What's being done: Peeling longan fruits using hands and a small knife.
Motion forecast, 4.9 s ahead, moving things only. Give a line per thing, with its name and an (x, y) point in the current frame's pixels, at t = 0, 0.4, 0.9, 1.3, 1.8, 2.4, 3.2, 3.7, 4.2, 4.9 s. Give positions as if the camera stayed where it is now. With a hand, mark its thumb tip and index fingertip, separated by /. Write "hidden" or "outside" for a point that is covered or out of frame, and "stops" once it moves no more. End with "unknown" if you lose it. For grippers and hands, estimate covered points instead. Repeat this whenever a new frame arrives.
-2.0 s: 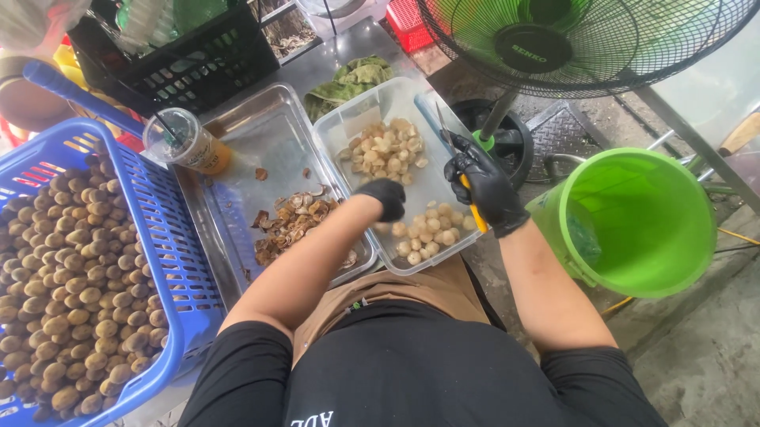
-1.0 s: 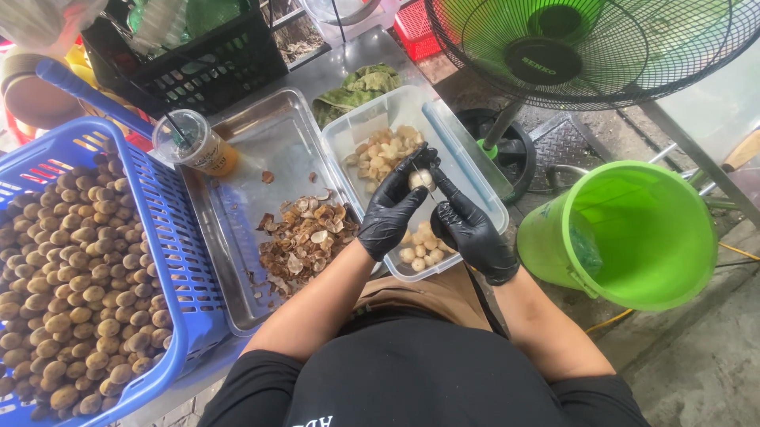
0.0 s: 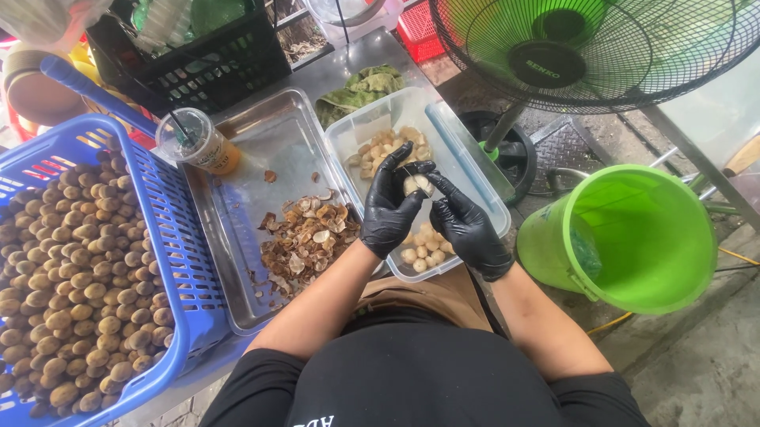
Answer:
small knife with yellow handle: (445, 213) (459, 177) (443, 208) (443, 212) (447, 186) (442, 205) (441, 172) (472, 187) (483, 212) (448, 234)
peeled longan: (418, 185) (397, 172) (405, 182) (410, 189) (401, 186) (400, 182) (406, 143) hidden hidden hidden
left hand: (423, 195)/(407, 147) (397, 175)/(396, 138) (406, 195)/(411, 148) (414, 204)/(418, 151) (403, 191)/(409, 147) (396, 191)/(402, 149) (401, 167)/(403, 123) (408, 225)/(421, 209) (416, 208)/(428, 189) (425, 207)/(412, 172)
right hand: (435, 210)/(429, 178) (455, 157)/(446, 129) (442, 206)/(423, 175) (437, 214)/(420, 182) (436, 183)/(428, 149) (430, 212)/(414, 182) (431, 164)/(418, 136) (469, 172)/(462, 150) (484, 194)/(468, 175) (444, 229)/(439, 186)

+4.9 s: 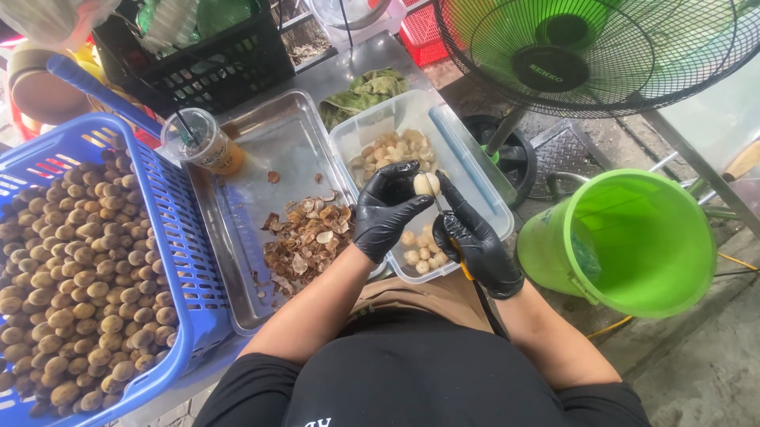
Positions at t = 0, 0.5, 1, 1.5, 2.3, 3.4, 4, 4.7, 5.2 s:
small knife with yellow handle: (449, 228) (445, 221) (461, 162) (481, 198) (450, 230) (448, 224) (435, 217) (433, 225) (438, 213)
peeled longan: (426, 184) (426, 184) (396, 150) hidden hidden hidden hidden hidden hidden
peeled longan: hidden hidden hidden hidden (425, 183) (419, 190) (399, 174) (405, 188) (411, 185)
left hand: (427, 202)/(414, 168) (423, 198)/(412, 168) (411, 168)/(401, 138) (407, 246)/(410, 242) (423, 199)/(419, 168) (415, 202)/(413, 176) (397, 190)/(393, 160) (404, 204)/(396, 178) (399, 191)/(402, 169)
right hand: (445, 223)/(441, 181) (438, 212)/(434, 178) (461, 139)/(439, 129) (484, 174)/(461, 164) (447, 223)/(441, 179) (442, 212)/(431, 182) (430, 202)/(424, 164) (424, 220)/(417, 184) (429, 208)/(422, 175)

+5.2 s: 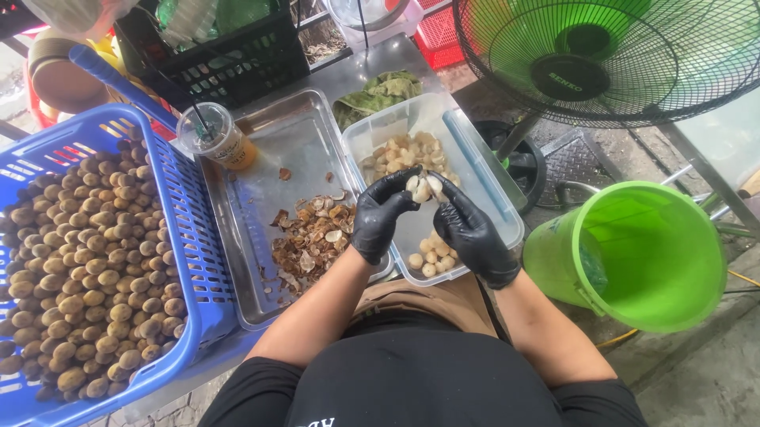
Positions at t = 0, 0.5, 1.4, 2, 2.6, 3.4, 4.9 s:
small knife with yellow handle: (449, 217) (454, 201) (519, 211) (500, 227) (459, 242) (455, 243) (465, 176)
peeled longan: (423, 187) (419, 165) hidden hidden hidden hidden hidden
peeled longan: hidden hidden hidden (445, 188) (427, 192) (427, 209) (400, 183)
left hand: (410, 194)/(414, 171) (414, 178)/(415, 152) (459, 232)/(465, 230) (459, 198)/(461, 185) (427, 208)/(425, 174) (424, 221)/(427, 193) (399, 193)/(401, 165)
right hand: (440, 211)/(434, 178) (451, 182)/(439, 158) (526, 192)/(511, 178) (505, 208)/(486, 190) (457, 238)/(450, 196) (447, 244)/(440, 206) (456, 163)/(446, 135)

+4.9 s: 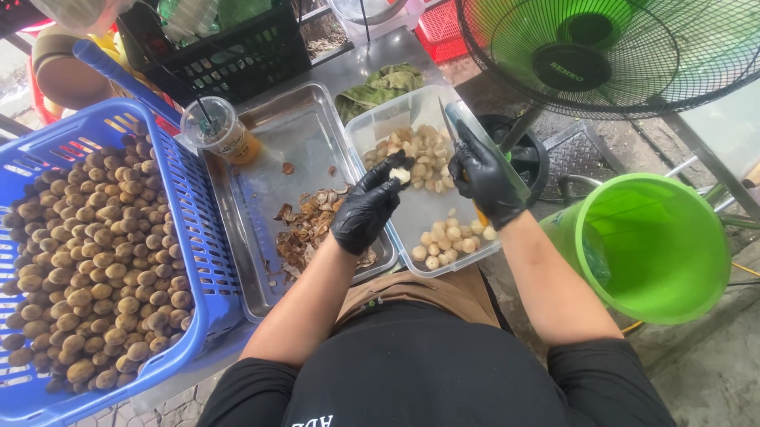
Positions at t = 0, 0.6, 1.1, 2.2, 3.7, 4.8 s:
small knife with yellow handle: (464, 170) (445, 224) (442, 219) (504, 210) (477, 225) (467, 213)
peeled longan: (400, 176) (409, 186) (412, 188) hidden hidden hidden
left hand: (399, 186)/(402, 158) (410, 200)/(407, 169) (413, 201)/(411, 171) (451, 237)/(460, 226) (437, 197)/(451, 175) (439, 194)/(446, 173)
right hand: (456, 157)/(447, 129) (436, 223)/(424, 186) (428, 217)/(423, 181) (508, 190)/(489, 187) (466, 223)/(453, 191) (455, 213)/(447, 181)

